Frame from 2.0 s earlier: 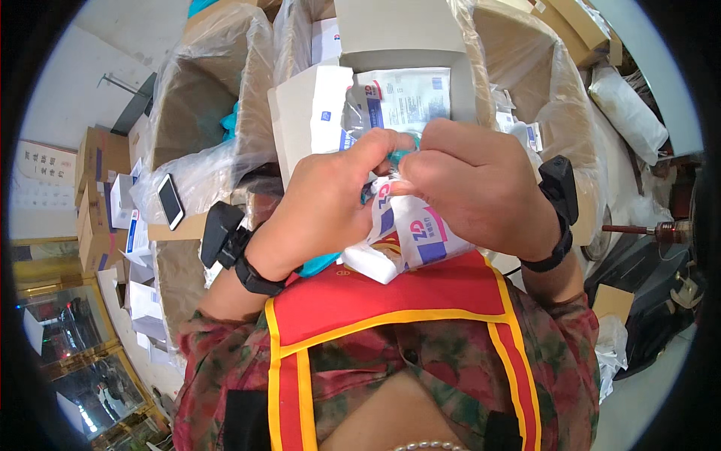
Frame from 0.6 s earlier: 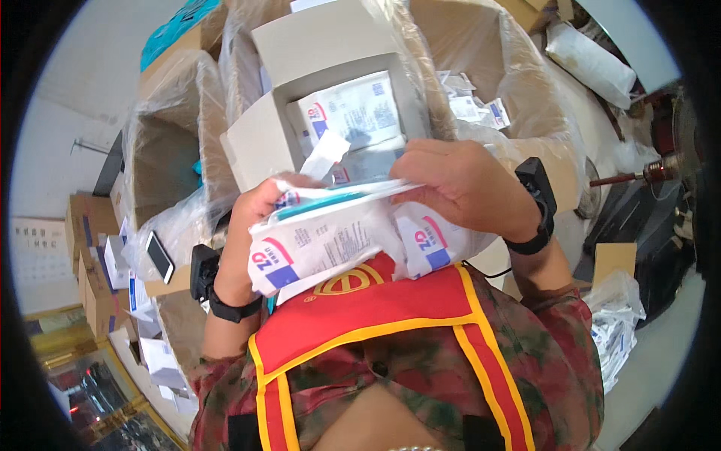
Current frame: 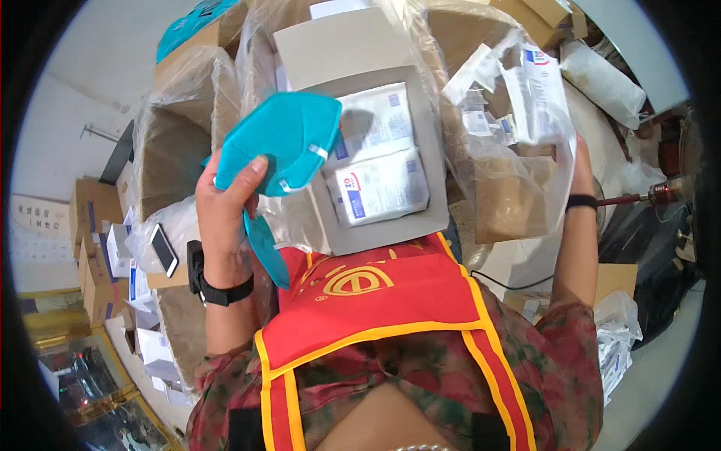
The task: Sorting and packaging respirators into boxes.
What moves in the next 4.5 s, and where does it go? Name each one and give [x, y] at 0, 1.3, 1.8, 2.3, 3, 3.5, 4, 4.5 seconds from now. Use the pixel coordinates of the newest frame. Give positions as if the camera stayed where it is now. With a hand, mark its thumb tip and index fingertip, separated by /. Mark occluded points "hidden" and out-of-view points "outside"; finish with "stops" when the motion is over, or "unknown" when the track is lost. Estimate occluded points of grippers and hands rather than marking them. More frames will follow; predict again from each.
stack of teal respirators: [266, 248] [270, 257] [278, 252] [281, 217] [254, 229] [229, 259] [283, 244] [321, 250]
white printed respirator pouch: [372, 122] [372, 122] [372, 122] [372, 122] [372, 122] [363, 131] [347, 160] [368, 212]
teal folded respirator: [282, 141] [325, 152] [327, 158] [358, 131] hidden hidden hidden hidden
left hand: [258, 156]/[248, 150] [274, 170]/[269, 163] [292, 160]/[295, 147] [211, 120]/[251, 122] [178, 155]/[204, 176] [175, 177]/[189, 207] [285, 168]/[274, 154] [335, 174]/[336, 175]
right hand: [558, 121]/[548, 118] [409, 144]/[410, 135] [381, 161]/[382, 149] [392, 133]/[397, 125] [342, 191]/[328, 155] [368, 124]/[356, 104] [371, 136]/[370, 130] [356, 183]/[364, 169]

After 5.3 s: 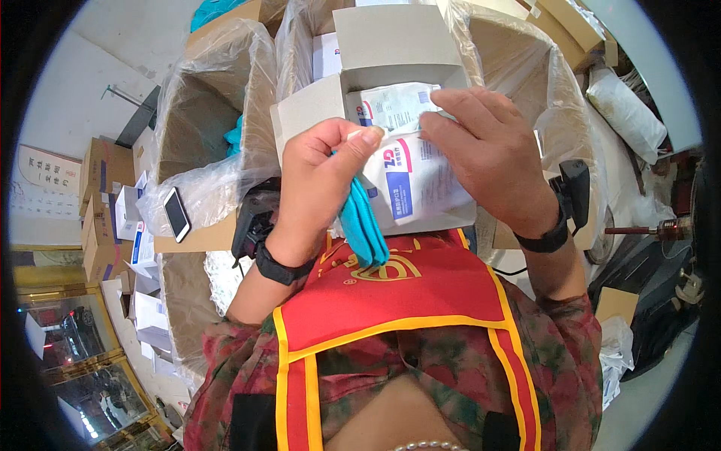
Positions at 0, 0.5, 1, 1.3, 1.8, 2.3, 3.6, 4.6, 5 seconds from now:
stack of teal respirators: [363, 225] [367, 219] [365, 228] [347, 203] [337, 218] [350, 225] [328, 253] [341, 238] [340, 246]
white printed respirator pouch: [419, 180] [407, 183] [405, 209] [401, 169] [407, 186] [413, 193] [407, 212] [414, 175] [413, 190]
teal folded respirator: hidden hidden hidden hidden hidden hidden [415, 169] [387, 152] [376, 156]
left hand: [375, 133]/[378, 147] [384, 145]/[383, 148] [373, 138]/[371, 153] [348, 118]/[344, 134] [376, 150]/[376, 145] [387, 156]/[387, 148] [390, 188]/[394, 137] [382, 177]/[375, 139] [383, 183]/[364, 149]
right hand: [440, 145]/[440, 130] [406, 158]/[414, 146] [396, 170]/[392, 164] [396, 291]/[389, 284] [419, 152]/[419, 143] [417, 159]/[418, 151] [432, 144]/[438, 144] [478, 136]/[480, 105] [480, 150]/[487, 151]

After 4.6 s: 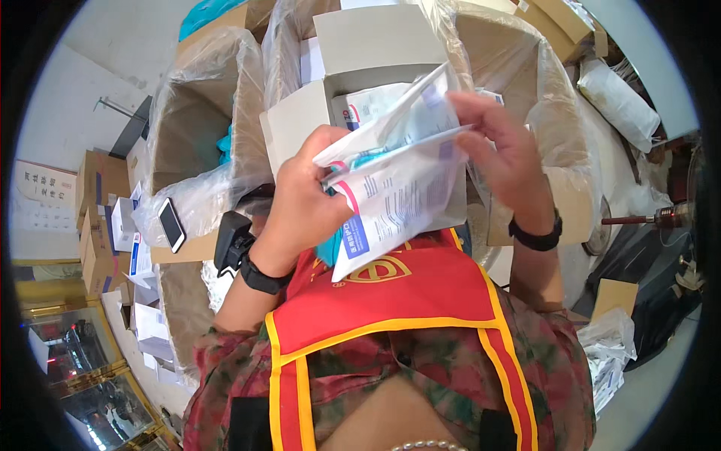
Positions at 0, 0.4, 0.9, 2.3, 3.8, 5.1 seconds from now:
stack of teal respirators: [329, 246] [328, 253] [333, 255] [289, 210] [241, 224] [345, 221]
white printed respirator pouch: [397, 180] [396, 196] [415, 198] hidden hidden hidden
white printed respirator pouch: [372, 104] [372, 104] [372, 104] hidden [370, 124] [406, 191]
teal folded respirator: [370, 158] [360, 163] hidden [369, 118] hidden hidden
left hand: [367, 183]/[357, 146] [369, 189]/[347, 156] [373, 199]/[375, 176] [298, 135]/[290, 136] [169, 147]/[189, 176] [363, 151]/[358, 154]
right hand: [461, 137]/[462, 105] [465, 151]/[472, 151] [482, 140]/[485, 140] [452, 122]/[447, 111] [365, 122]/[361, 101] [388, 155]/[394, 148]

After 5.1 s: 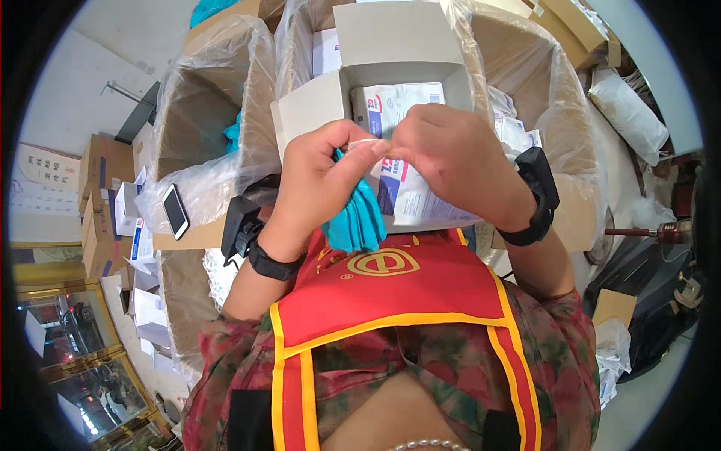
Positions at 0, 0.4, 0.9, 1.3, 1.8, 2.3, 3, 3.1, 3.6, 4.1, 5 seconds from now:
stack of teal respirators: [355, 216] [342, 204] [317, 197] [329, 239] [324, 235] [296, 199] [342, 147] [334, 126] [371, 86] [349, 67] [304, 277]
white printed respirator pouch: [419, 189] [435, 145] [410, 159] [417, 214] [425, 200] [574, 132] hidden hidden hidden hidden hidden
teal folded respirator: hidden [389, 198] [384, 189] [379, 182] [373, 173] [362, 112] hidden hidden hidden hidden hidden
left hand: [378, 147]/[372, 149] [349, 122]/[347, 136] [330, 128]/[325, 122] [370, 199]/[377, 186] [338, 172]/[336, 166] [303, 119]/[302, 114] [293, 47]/[315, 68] [299, 43]/[305, 67] [359, 139]/[356, 62] [355, 125]/[360, 86] [324, 213]/[339, 192]
right hand: [402, 152]/[409, 146] [414, 231]/[423, 226] [429, 146]/[433, 141] [403, 171]/[402, 163] [448, 175]/[454, 170] [608, 116]/[608, 111] [363, 162]/[357, 124] [357, 160]/[343, 99] [410, 79]/outside [434, 131]/[413, 49] [410, 193]/[398, 181]

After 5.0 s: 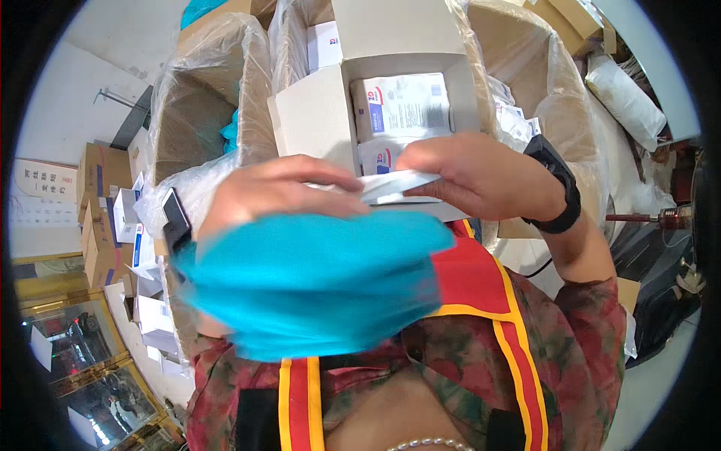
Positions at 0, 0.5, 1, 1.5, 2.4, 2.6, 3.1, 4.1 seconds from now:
stack of teal respirators: [315, 282] [405, 263] [407, 266] [408, 263] [320, 253] [292, 222] [283, 198] [371, 255]
left hand: [334, 215]/[346, 191] [335, 245]/[375, 217] [344, 250]/[370, 228] [344, 244]/[369, 224] [290, 244]/[297, 208] [253, 230]/[253, 194] [255, 208]/[257, 180] [326, 242]/[346, 224]
right hand: [420, 188]/[406, 176] [416, 198]/[403, 189] [413, 217]/[407, 196] [409, 218]/[407, 199] [519, 280]/[528, 266] [542, 285]/[553, 273] [564, 197]/[559, 216] [398, 203]/[398, 214]

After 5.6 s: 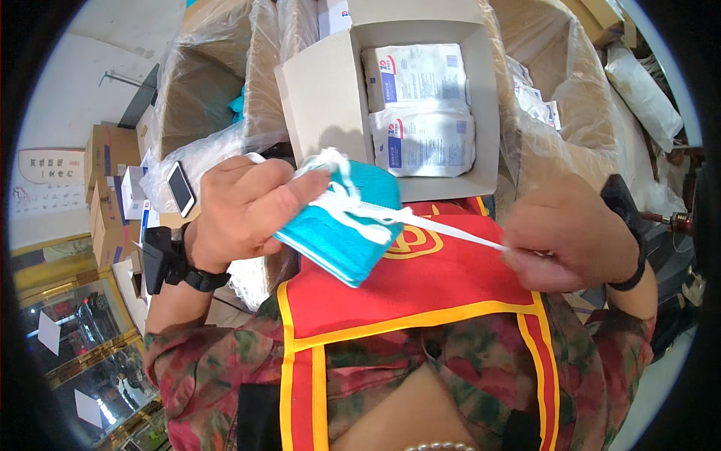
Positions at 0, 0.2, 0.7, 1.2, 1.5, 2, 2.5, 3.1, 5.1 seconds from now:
stack of teal respirators: [344, 220] [324, 211] [355, 222] [388, 244] [376, 223] [359, 197] [297, 171] [360, 221] [369, 226]
left hand: [302, 221]/[325, 176] [290, 221]/[306, 174] [313, 212]/[343, 200] [341, 219]/[389, 223] [325, 205]/[370, 192] [323, 190]/[321, 147] [267, 164]/[264, 130] [309, 197]/[325, 167] [329, 214]/[340, 196]
right hand: [508, 262]/[528, 251] [556, 272]/[573, 270] [571, 103]/[546, 121] [396, 176]/[373, 163] [430, 171]/[439, 161] [467, 196]/[476, 199] [554, 197]/[553, 220] [389, 153]/[366, 138] [431, 199]/[427, 185]

